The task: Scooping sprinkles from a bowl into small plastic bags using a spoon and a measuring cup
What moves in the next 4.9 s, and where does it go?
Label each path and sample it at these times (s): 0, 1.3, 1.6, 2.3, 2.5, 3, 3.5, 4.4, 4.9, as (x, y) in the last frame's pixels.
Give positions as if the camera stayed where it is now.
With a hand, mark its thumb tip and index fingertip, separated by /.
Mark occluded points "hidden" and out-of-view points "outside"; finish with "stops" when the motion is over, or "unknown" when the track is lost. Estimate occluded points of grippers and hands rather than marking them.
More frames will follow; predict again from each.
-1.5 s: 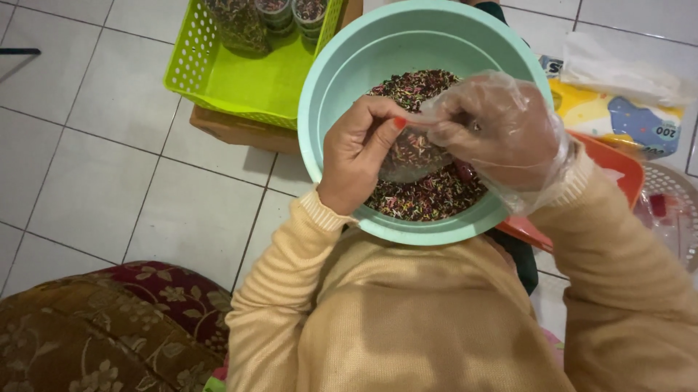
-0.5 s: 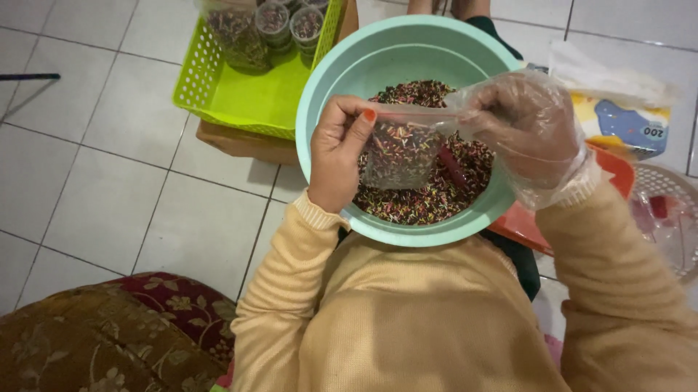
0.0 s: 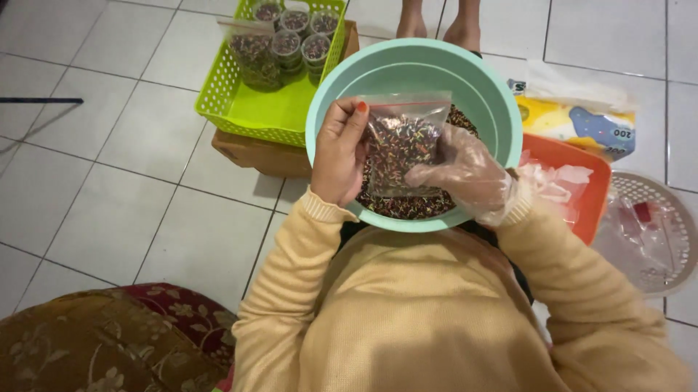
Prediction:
clear zip bag full of sprinkles: (406, 147) (415, 139) (408, 148) (425, 145) (428, 146) (417, 148) (379, 97) (298, 52) (299, 63)
left hand: (363, 105)/(367, 106) (395, 139)/(378, 109) (394, 137)/(378, 113) (418, 175)/(406, 146) (426, 181)/(410, 146) (421, 163)/(404, 135) (385, 121)/(367, 85) (284, 64)/(271, 35) (281, 65)/(281, 41)
right hand: (384, 179)/(390, 125) (446, 130)/(428, 101) (449, 135)/(422, 120) (436, 155)/(427, 136) (434, 135)/(431, 150) (419, 179)/(411, 148) (444, 154)/(448, 106) (425, 156)/(411, 135) (419, 161)/(407, 149)

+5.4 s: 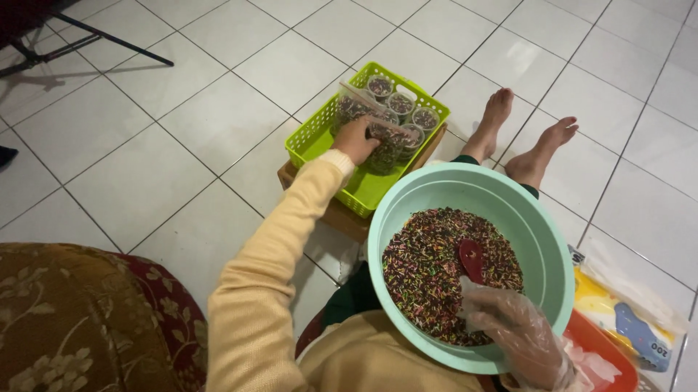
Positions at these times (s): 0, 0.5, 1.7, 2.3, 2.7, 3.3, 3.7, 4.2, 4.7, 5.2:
clear zip bag full of sprinkles: (386, 146) (387, 142) (409, 142) stops
clear zip bag, mostly empty: hidden hidden hidden hidden hidden hidden outside (602, 354) (557, 299) (592, 279)
left hand: (375, 144)/(372, 121) (369, 160)/(366, 151) (430, 255)/(427, 240) (461, 285)/(472, 271) (470, 283)/(477, 276) (475, 281)/(483, 274) (470, 284)/(477, 272) (551, 303)/(578, 258) (529, 279)/(526, 276) (545, 305)/(529, 298)
right hand: (478, 319)/(465, 299) (478, 322)/(467, 302) (508, 322)/(504, 314) outside outside outside outside outside (593, 295)/(620, 276) (570, 334)/(575, 317)

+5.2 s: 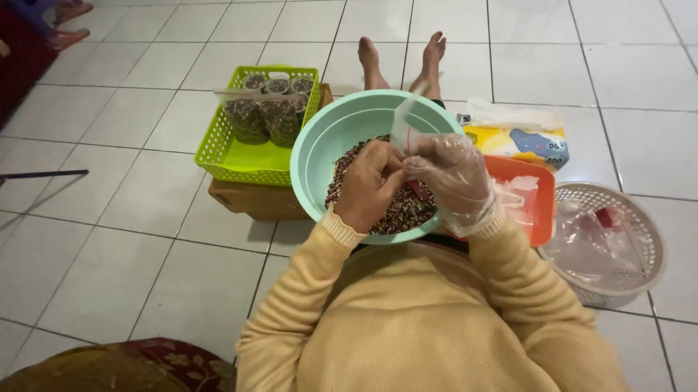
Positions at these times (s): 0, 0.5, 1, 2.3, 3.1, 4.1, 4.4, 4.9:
clear zip bag, mostly empty: (412, 128) (414, 158) (398, 157) (386, 163) (349, 133) (353, 142) (354, 144) (362, 148)
dark red plastic spoon: (418, 188) (418, 188) hidden hidden (408, 164) (414, 150) (409, 158) (406, 118)
left hand: (410, 170)/(397, 171) (402, 165)/(387, 171) (373, 157)/(377, 149) (387, 173)/(387, 124) (363, 142)/(341, 113) (366, 154)/(346, 123) (366, 154)/(350, 124) (362, 165)/(352, 130)
right hand: (409, 169)/(405, 156) (414, 160)/(414, 168) (409, 157)/(410, 165) (377, 174)/(380, 169) (425, 186)/(417, 179) (425, 147)/(418, 149) (421, 156)/(414, 156) (415, 123)/(405, 123)

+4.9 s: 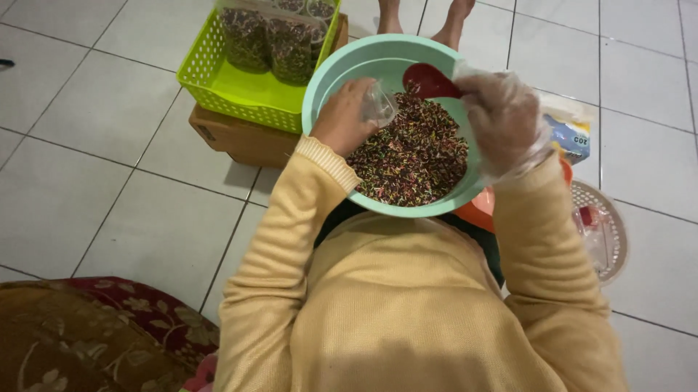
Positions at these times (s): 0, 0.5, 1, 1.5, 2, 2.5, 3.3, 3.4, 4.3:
dark red plastic spoon: (434, 83) (432, 127) (428, 122) (426, 98) (423, 133) (412, 90) (418, 137) (419, 132) (419, 186)
right hand: (461, 88)/(448, 86) (445, 117)/(445, 124) (467, 119)/(451, 120) (442, 97)/(434, 91) (453, 132)/(438, 127) (448, 97)/(431, 83) (446, 131)/(431, 125) (444, 136)/(430, 127) (456, 180)/(443, 171)

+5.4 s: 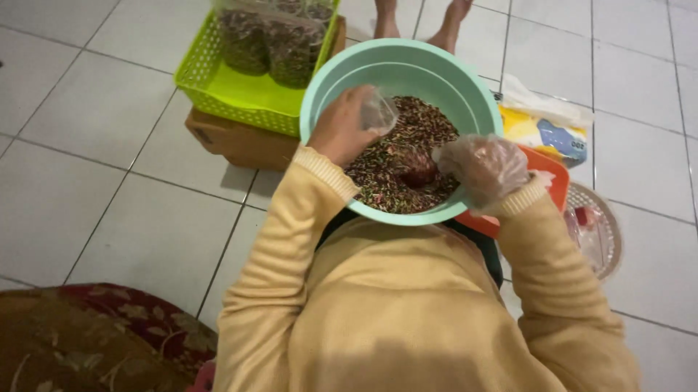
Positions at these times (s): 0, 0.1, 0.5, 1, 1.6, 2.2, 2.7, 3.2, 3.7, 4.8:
dark red plastic spoon: (421, 172) (429, 150) (455, 149) (448, 143) (452, 132) (437, 109) (439, 133) (452, 109) (433, 133) (435, 123)
left hand: (385, 135)/(372, 91) (384, 139)/(377, 93) (385, 140)/(376, 97) (382, 143)/(378, 98) (379, 144)/(376, 101) (377, 142)/(375, 99) (386, 143)/(376, 100) stops
right hand: (450, 160)/(449, 161) (462, 146)/(465, 154) (472, 143)/(480, 134) (460, 131)/(465, 131) (474, 126)/(474, 123) (451, 108)/(452, 108) (446, 119)/(457, 128) (472, 112)/(469, 102) (448, 120)/(453, 140) (439, 121)/(444, 114)

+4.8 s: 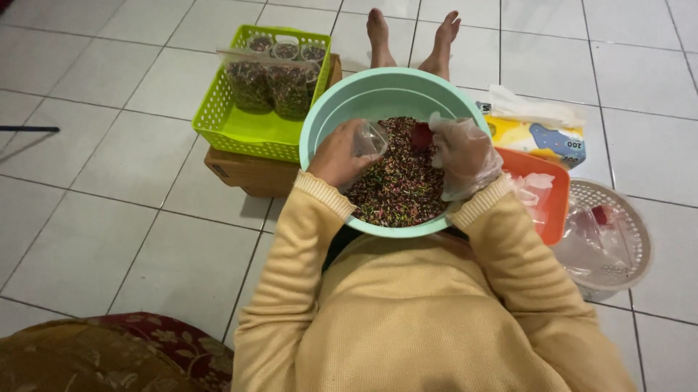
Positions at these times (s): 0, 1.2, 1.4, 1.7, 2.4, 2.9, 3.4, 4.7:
dark red plastic spoon: (422, 135) (422, 143) (420, 146) (418, 142) (421, 138) (420, 143) (397, 116) (423, 141)
right hand: (426, 133)/(429, 125) (436, 129)/(429, 134) (427, 142)/(426, 141) (446, 135)/(438, 134) (437, 127)/(437, 120) (434, 152)/(430, 141) (414, 117)/(419, 111) (430, 147)/(432, 142)

